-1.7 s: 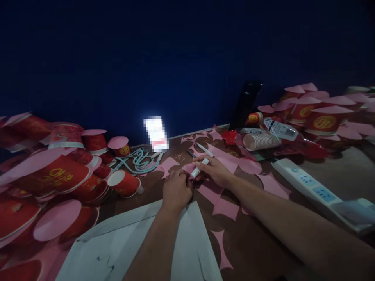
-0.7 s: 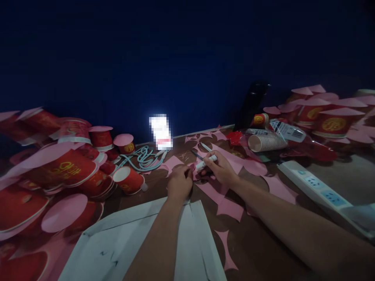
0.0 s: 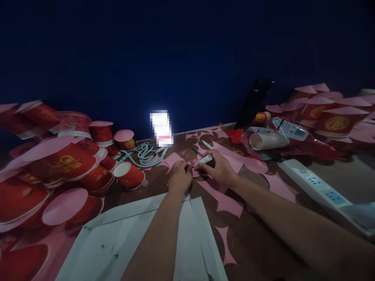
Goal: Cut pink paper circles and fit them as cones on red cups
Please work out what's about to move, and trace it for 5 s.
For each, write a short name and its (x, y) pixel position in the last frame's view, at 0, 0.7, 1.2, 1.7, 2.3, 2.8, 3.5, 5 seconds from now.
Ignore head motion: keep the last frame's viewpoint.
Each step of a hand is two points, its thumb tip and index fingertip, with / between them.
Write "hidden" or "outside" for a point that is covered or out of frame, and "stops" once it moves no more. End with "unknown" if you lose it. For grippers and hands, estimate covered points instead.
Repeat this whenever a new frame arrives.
white glue stick: (203, 161) (201, 161) (198, 161) (200, 162) (202, 164) (214, 148) (213, 154) hidden
pink paper circle cone: (192, 165) (193, 165) (192, 166) (193, 166) (193, 165) (193, 165) (193, 165) (195, 157)
right hand: (200, 164)/(202, 158) (195, 164)/(199, 166) (194, 165)/(197, 164) (197, 168)/(200, 167) (198, 167)/(203, 168) (212, 150)/(216, 145) (216, 152)/(214, 146) (201, 160)/(204, 164)

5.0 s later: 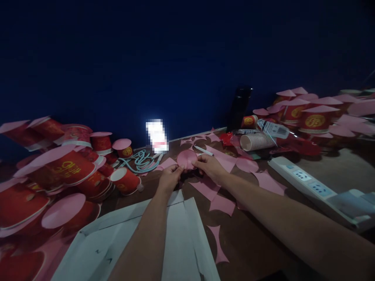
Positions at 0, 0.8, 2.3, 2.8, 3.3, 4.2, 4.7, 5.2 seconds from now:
right hand: (192, 162)/(195, 165) (189, 165)/(195, 164) (188, 165)/(190, 165) (186, 167)/(189, 168) (187, 165)/(189, 166) (185, 171)/(187, 170) (185, 174)/(185, 170) (183, 169)/(187, 171)

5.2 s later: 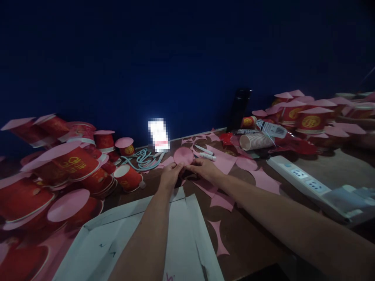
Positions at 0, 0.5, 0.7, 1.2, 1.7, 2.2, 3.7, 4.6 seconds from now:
pink paper circle cone: (183, 156) (187, 156) (185, 156) (190, 160) (190, 161) (189, 161) (187, 160) (179, 160)
right hand: (185, 166)/(189, 169) (187, 165)/(192, 169) (189, 162)/(191, 168) (189, 162)/(193, 166) (190, 161)/(192, 165) (189, 161)/(191, 166) (189, 162)/(193, 166) (187, 166)/(189, 157)

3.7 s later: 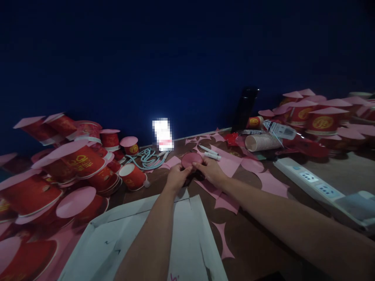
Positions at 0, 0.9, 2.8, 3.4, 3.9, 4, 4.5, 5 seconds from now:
white glue stick: (213, 156) (213, 156) (213, 156) (213, 156) (213, 156) (210, 151) (215, 139) (211, 146)
pink paper circle cone: (192, 160) (183, 160) stops
red paper cup: (134, 176) (134, 176) hidden (186, 159) (179, 156) (169, 154) (194, 165) (195, 164)
left hand: (193, 166)/(191, 168) (184, 162)/(173, 156) unknown
right hand: (193, 162)/(197, 167) (191, 166)/(193, 157) (192, 171)/(188, 165) (211, 152)/(208, 150) (210, 156)/(212, 154) (212, 154)/(212, 152) (216, 140)/(213, 143) (207, 149)/(205, 145)

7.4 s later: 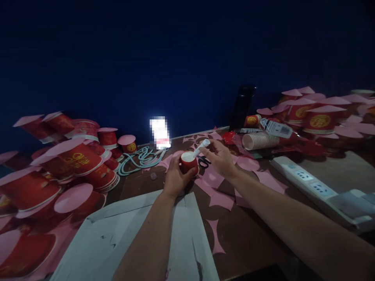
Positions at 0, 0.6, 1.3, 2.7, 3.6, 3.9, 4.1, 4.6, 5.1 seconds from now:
right hand: (201, 148)/(202, 144) (203, 146)/(203, 144) (201, 149)/(203, 146) (200, 151)/(201, 147) (202, 150)/(203, 146) (198, 154)/(200, 149) (199, 153)/(200, 148) (200, 152)/(202, 148) (197, 156)/(199, 151)

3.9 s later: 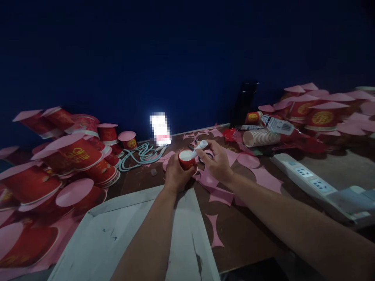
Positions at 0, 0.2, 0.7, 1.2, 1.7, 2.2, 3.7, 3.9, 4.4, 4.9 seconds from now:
white glue stick: (199, 149) (200, 148) (201, 147) (199, 149) (205, 144) (200, 148) (204, 147) (204, 147) hidden hidden
left hand: (194, 165)/(185, 153) (195, 165)/(185, 154) (196, 166)/(183, 154) (195, 165)/(183, 154) (193, 166)/(184, 152) (197, 167)/(187, 154) (170, 146)/(168, 134) (170, 145)/(169, 133) (163, 141)/(160, 128) (183, 152)/(171, 140)
right hand: (198, 150)/(200, 145) (199, 149)/(201, 144) (200, 148)/(202, 144) (197, 152)/(199, 147) (205, 145)/(207, 142) (199, 151)/(200, 145) (204, 142)/(205, 146) (204, 142)/(204, 145) unknown

